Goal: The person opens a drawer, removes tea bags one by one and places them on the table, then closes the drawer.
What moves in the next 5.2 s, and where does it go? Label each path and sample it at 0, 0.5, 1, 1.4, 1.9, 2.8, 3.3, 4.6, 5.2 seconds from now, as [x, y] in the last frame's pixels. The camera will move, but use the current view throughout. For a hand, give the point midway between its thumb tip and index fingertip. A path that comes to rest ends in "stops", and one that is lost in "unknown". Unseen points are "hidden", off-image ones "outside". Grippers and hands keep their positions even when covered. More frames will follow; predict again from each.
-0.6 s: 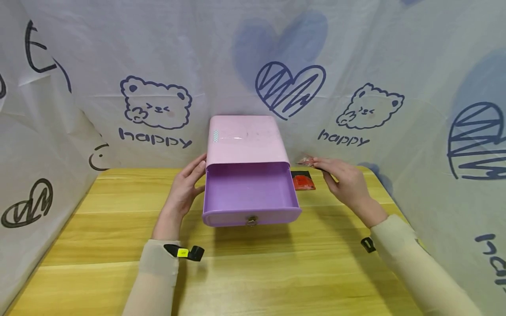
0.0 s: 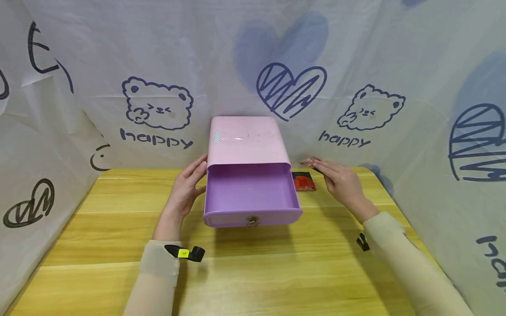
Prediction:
black tea bag with pink floral print: [311, 165] [315, 170] [319, 175] [320, 177] [320, 179] stops
right hand: [313, 168] [316, 171] [319, 176] [320, 177] [316, 180] [315, 182] [316, 182] [306, 166] [290, 179]

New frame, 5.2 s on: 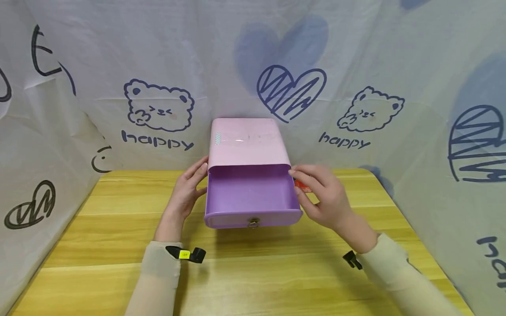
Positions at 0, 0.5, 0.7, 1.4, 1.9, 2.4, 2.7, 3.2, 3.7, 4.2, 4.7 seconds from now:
right hand: [290, 180] [271, 203] [264, 211] [246, 232] [245, 228] [246, 227] [246, 226] [247, 226] [245, 222] [245, 213] [245, 206]

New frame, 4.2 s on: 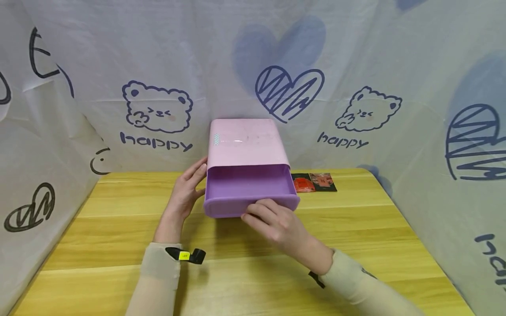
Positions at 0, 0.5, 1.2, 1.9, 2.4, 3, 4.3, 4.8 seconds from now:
purple plastic drawer: [251, 192] [250, 189] [250, 183] [249, 176] stops
right hand: [245, 214] [245, 206] [245, 195] [244, 186] [243, 182] [243, 184] [244, 200] [244, 198]

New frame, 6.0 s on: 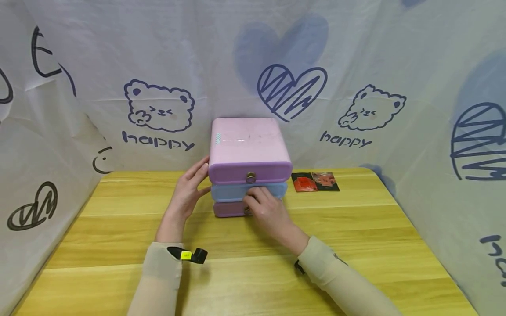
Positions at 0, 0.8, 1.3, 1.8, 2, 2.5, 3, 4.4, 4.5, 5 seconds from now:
light blue plastic drawer: [249, 192] [249, 193] [250, 196] [250, 201] [250, 204] [250, 209] [250, 212] stops
right hand: [247, 196] [248, 198] [246, 203] [246, 213] [246, 216] [246, 225] [247, 233] [250, 241] [252, 240] [264, 222]

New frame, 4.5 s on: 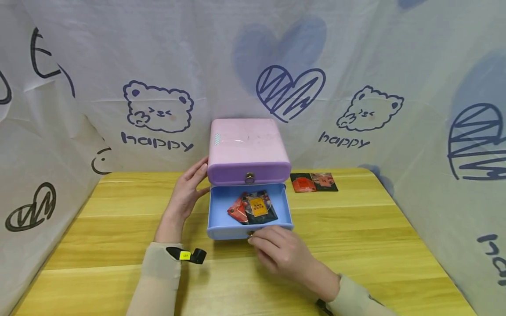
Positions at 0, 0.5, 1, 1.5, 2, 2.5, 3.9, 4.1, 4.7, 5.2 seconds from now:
right hand: [251, 240] [262, 223] [261, 207] [259, 204] [255, 209] [254, 212] [255, 207] [255, 204] [254, 199] [256, 198]

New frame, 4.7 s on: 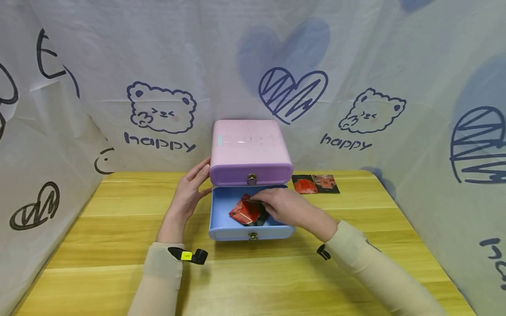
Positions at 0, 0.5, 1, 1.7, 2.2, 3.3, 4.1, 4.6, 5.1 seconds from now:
black tea bag with yellow label: [258, 204] [261, 203] [266, 204] [281, 202] [301, 198] [309, 201] [307, 206] stops
right hand: [256, 200] [258, 199] [264, 199] [285, 200] [300, 197] [307, 198] [305, 204] [305, 203] [303, 207]

